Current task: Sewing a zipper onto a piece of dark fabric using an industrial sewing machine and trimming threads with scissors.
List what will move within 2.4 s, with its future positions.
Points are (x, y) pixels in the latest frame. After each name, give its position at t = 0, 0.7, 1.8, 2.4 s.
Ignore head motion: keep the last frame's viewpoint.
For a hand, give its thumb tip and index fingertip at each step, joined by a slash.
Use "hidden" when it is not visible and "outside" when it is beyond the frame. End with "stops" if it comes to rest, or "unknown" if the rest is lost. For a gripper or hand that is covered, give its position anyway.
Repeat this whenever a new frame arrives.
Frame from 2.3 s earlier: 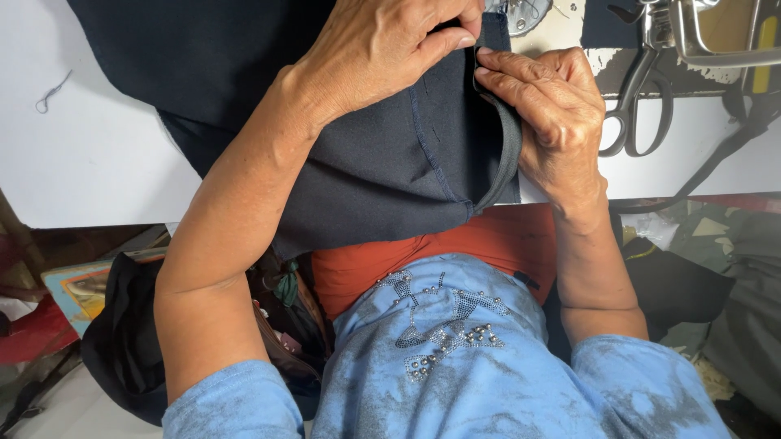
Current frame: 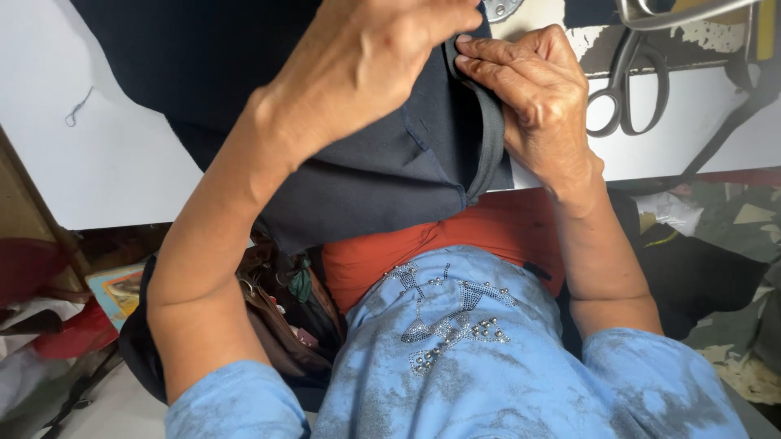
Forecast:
dark navy fabric piece: (323, 152) (301, 101) (308, 82) (319, 59)
dark grey zipper: (491, 116) (477, 133) (478, 115) (486, 103)
left hand: (448, 34)/(460, 38) (441, 83)/(466, 51) (452, 86)/(474, 45) (464, 58)/(494, 13)
right hand: (468, 75)/(459, 61) (506, 75)/(471, 59) (496, 42)/(482, 24) (518, 21)/outside

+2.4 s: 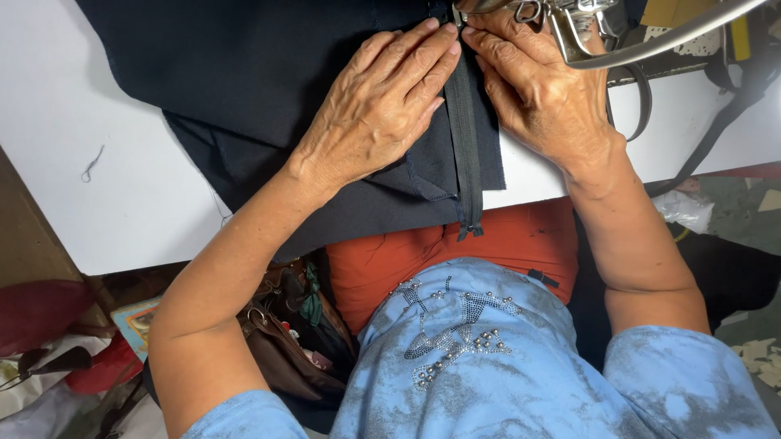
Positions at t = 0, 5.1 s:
dark navy fabric piece: (299, 104) (342, 189)
dark grey zipper: (463, 128) (475, 164)
right hand: (483, 50)/(464, 30) (491, 156)/(472, 149)

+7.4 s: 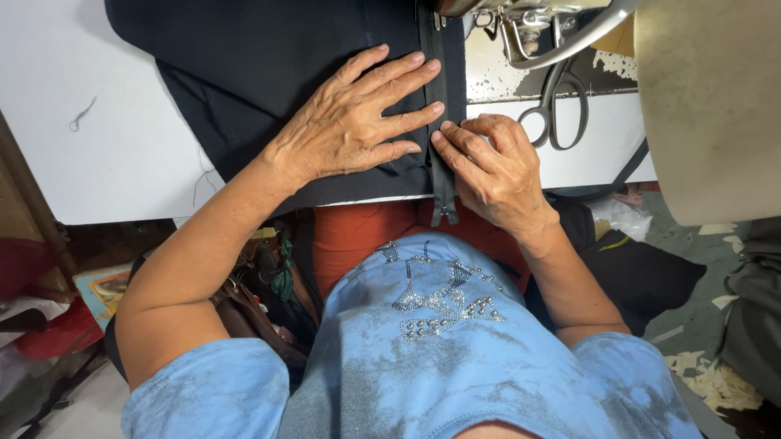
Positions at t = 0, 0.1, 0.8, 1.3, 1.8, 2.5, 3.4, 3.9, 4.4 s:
dark navy fabric piece: (281, 79) (279, 77) (266, 65) (250, 46) (268, 81) (270, 72) (262, 63) (267, 77) (261, 82)
dark grey zipper: (437, 107) (436, 105) (433, 98) (429, 69) (430, 105) (434, 94) (434, 75) (434, 87) (428, 81)
left hand: (418, 143)/(440, 107) (417, 142)/(438, 106) (413, 123)/(437, 85) (403, 85)/(431, 47) (411, 72)/(428, 59) (402, 74)/(434, 71) (405, 55)/(430, 53) (411, 50)/(424, 42) (395, 53)/(426, 43)
right hand: (456, 142)/(436, 132) (454, 141)/(436, 131) (450, 121)/(431, 111) (443, 84)/(423, 72) (441, 99)/(421, 84) (436, 120)/(428, 114) (443, 104)/(427, 94) (437, 99)/(429, 85) (437, 94)/(432, 88)

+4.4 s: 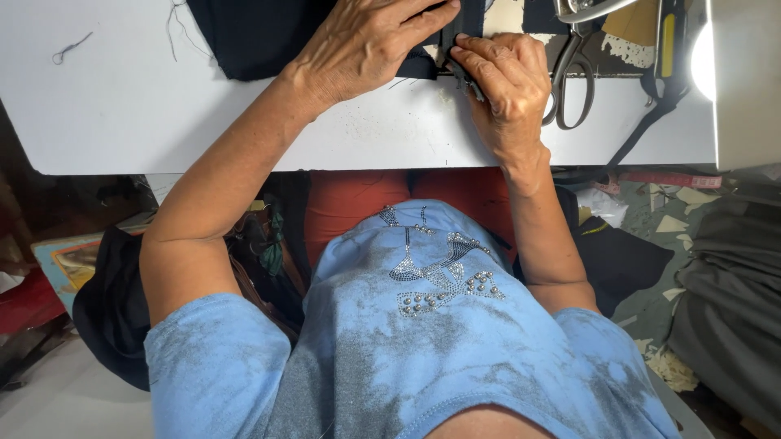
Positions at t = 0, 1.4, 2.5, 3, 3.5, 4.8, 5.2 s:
dark navy fabric piece: (281, 27) outside outside (308, 96) (431, 139) (587, 102) (589, 105)
dark grey zipper: (451, 43) (453, 20) outside outside (439, 24) (472, 79) (472, 75)
left hand: (420, 11)/(453, 2) (423, 33)/(449, 33) unknown
right hand: (460, 56)/(455, 50) (451, 84)/(449, 59) (449, 37)/(460, 5) (439, 220)/(435, 187) (479, 199)/(475, 158) (480, 30)/outside (480, 30)/outside

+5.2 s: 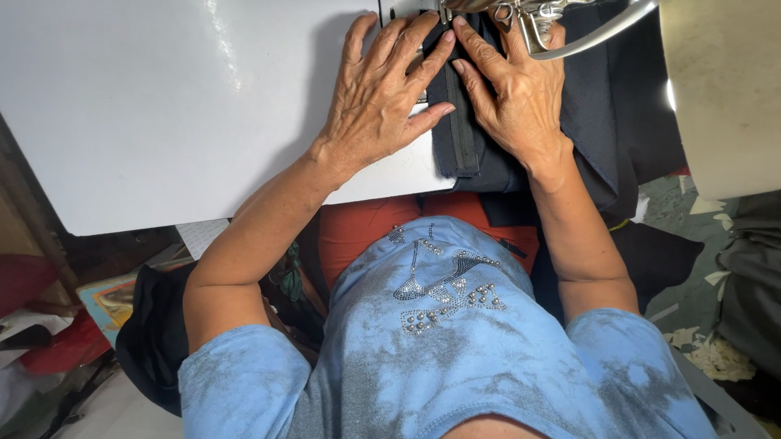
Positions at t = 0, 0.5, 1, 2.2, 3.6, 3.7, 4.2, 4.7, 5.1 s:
dark navy fabric piece: (580, 116) (583, 108) (582, 108) (584, 100) (562, 104) (565, 103) (562, 97) (567, 91) (563, 98)
dark grey zipper: (458, 98) (457, 96) (457, 99) (451, 91) (454, 74) (451, 71) (450, 67) (451, 47) (449, 46)
left hand: (452, 106)/(451, 32) (451, 105)/(451, 30) (452, 104)/(452, 30) (446, 87)/(447, 46) (445, 90)/(453, 57) (443, 91)/(453, 60) (439, 81)/(448, 51) stops
right hand: (459, 55)/(459, 14) (459, 54)/(457, 15) (460, 56)/(459, 17) (453, 67)/(457, 19) (471, 97)/(453, 65) (467, 105)/(448, 78) (464, 102)/(447, 86) (464, 71)/(445, 55) (475, 71)/(451, 56)

